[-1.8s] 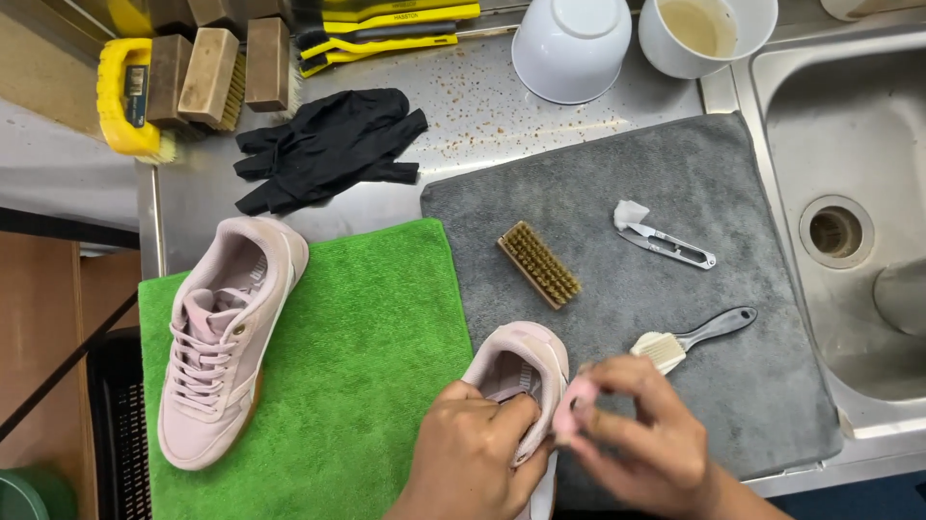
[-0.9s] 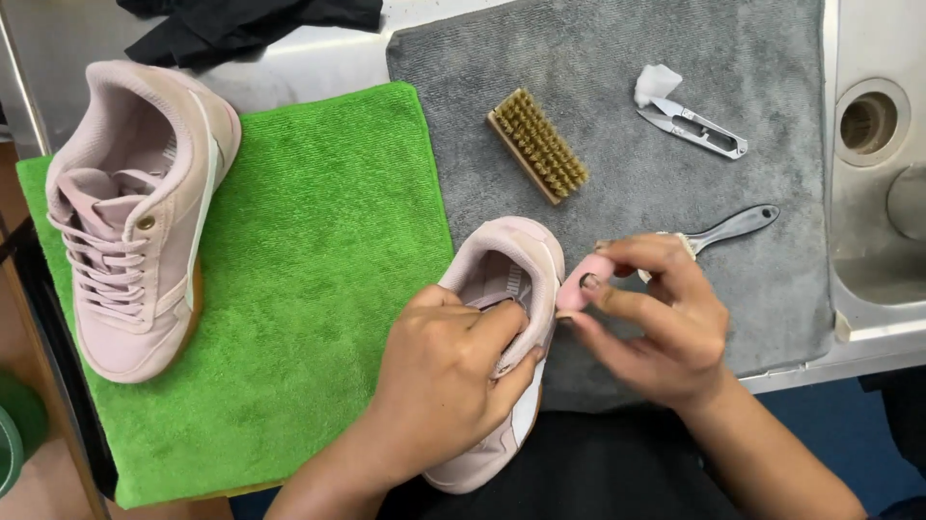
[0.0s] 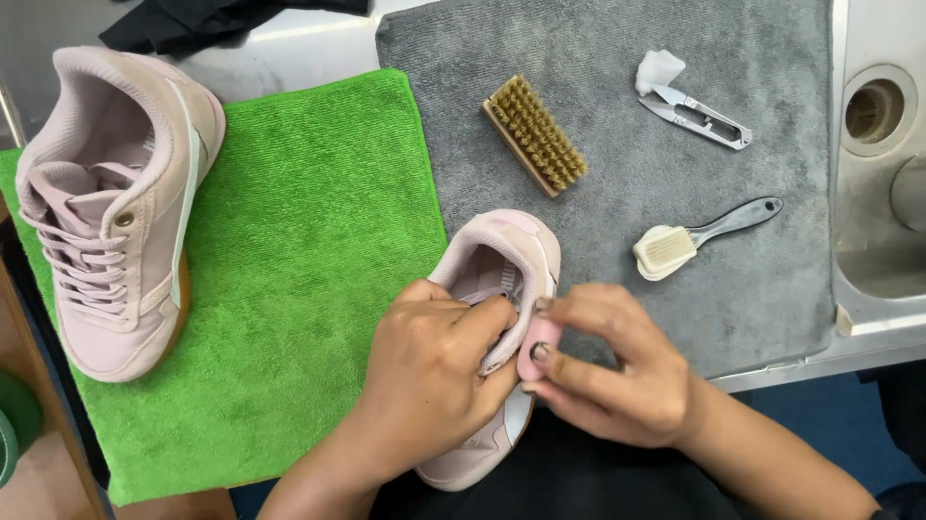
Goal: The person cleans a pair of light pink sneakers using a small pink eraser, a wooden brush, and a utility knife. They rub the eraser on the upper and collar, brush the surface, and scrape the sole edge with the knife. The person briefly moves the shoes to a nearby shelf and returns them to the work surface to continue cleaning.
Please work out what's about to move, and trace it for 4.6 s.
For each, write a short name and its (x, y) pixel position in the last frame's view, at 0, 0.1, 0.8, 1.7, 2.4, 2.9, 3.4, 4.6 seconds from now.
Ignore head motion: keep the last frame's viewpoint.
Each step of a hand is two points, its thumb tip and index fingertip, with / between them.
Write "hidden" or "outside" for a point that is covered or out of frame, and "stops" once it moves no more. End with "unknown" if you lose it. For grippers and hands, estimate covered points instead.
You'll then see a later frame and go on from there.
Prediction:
light pink sneaker: (489, 350) (488, 345) (455, 346) (425, 364) (488, 419) (487, 416) (487, 415) (481, 410)
small pink eraser: (538, 348) (556, 337) (675, 290) (659, 284) (590, 329) (562, 354) (547, 321) (548, 367)
left hand: (533, 346)/(495, 346) (534, 345)/(495, 346) (479, 329)/(488, 337) (474, 345)/(439, 340) (519, 398)/(477, 387) (527, 399)/(497, 378) (529, 397)/(486, 387) (525, 391)/(496, 377)
right hand: (541, 375)/(550, 349) (560, 366)/(567, 337) (670, 321)/(685, 293) (670, 317)/(672, 280) (594, 362)/(601, 318) (548, 383)/(552, 358) (535, 360)/(540, 338) (554, 394)/(554, 367)

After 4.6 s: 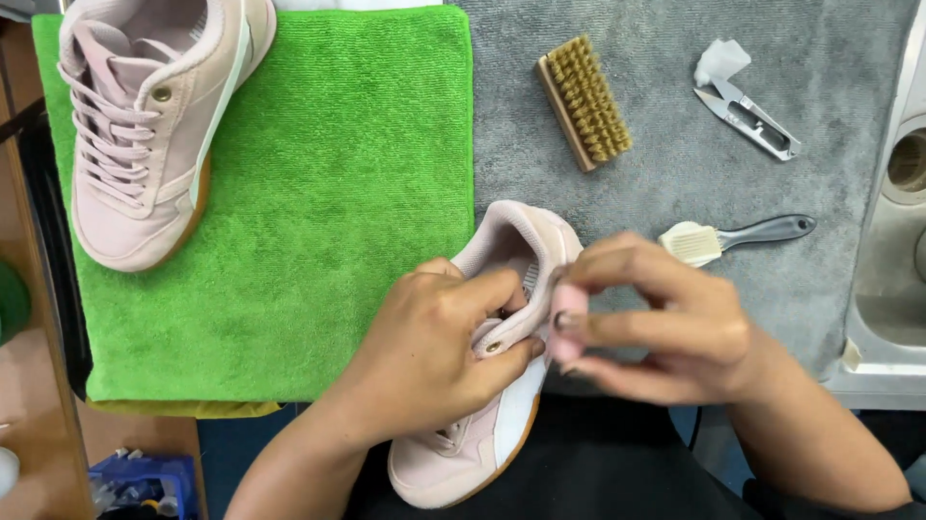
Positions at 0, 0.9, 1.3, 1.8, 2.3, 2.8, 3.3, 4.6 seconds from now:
light pink sneaker: (489, 357) (507, 308) (523, 306) (520, 306) (524, 311) (525, 308) (517, 303) (513, 304)
small pink eraser: (567, 321) (632, 257) (556, 261) (583, 284) (584, 230) (569, 253) (563, 289) (564, 231)
left hand: (536, 347)/(510, 326) (528, 294)/(486, 291) (540, 302)/(510, 297) (561, 298)/(520, 298) (557, 294)/(520, 303) (552, 301)/(515, 302) (548, 299)/(515, 303) (553, 296)/(511, 312)
right hand: (569, 348)/(574, 321) (631, 303)/(648, 254) (545, 307)/(560, 277) (568, 340)/(582, 308) (564, 270)/(583, 252) (553, 298)/(571, 274) (568, 320)/(578, 297) (548, 270)/(574, 255)

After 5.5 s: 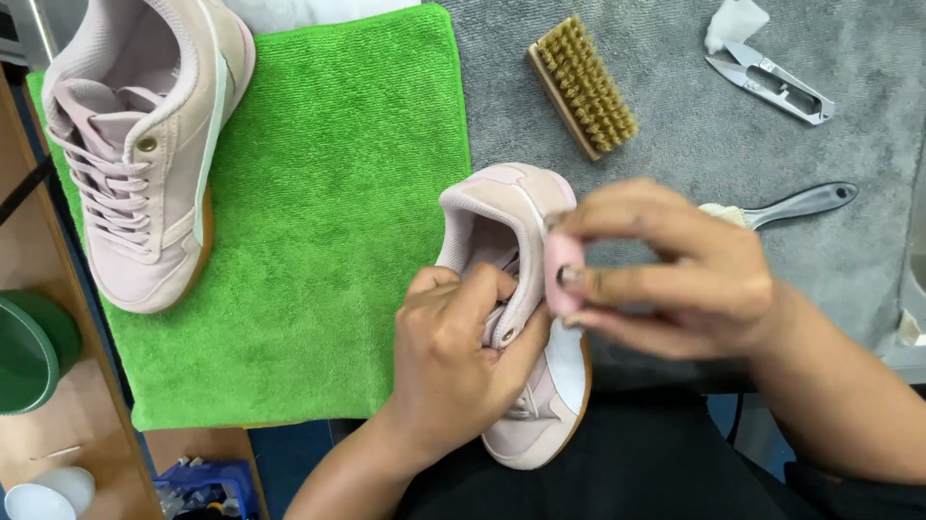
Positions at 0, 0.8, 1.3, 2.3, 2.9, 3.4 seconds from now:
light pink sneaker: (518, 318) (517, 312) (521, 318) (504, 332) (493, 377) (505, 373)
small pink eraser: (564, 274) (555, 320) (582, 224) hidden hidden hidden
wooden brush with yellow bristles: (582, 88) (582, 88) (582, 88) (582, 88) (723, 158) (763, 166)
left hand: (552, 303)/(509, 316) (538, 308)/(511, 311) (553, 302)/(515, 317) (525, 324)/(460, 291) (512, 343)/(461, 330) (541, 347)/(493, 323)
right hand: (560, 307)/(569, 282) (566, 347)/(566, 317) (565, 273)/(588, 255) (601, 179)/(655, 117) (802, 145)/(757, 113) (841, 136)/(694, 147)

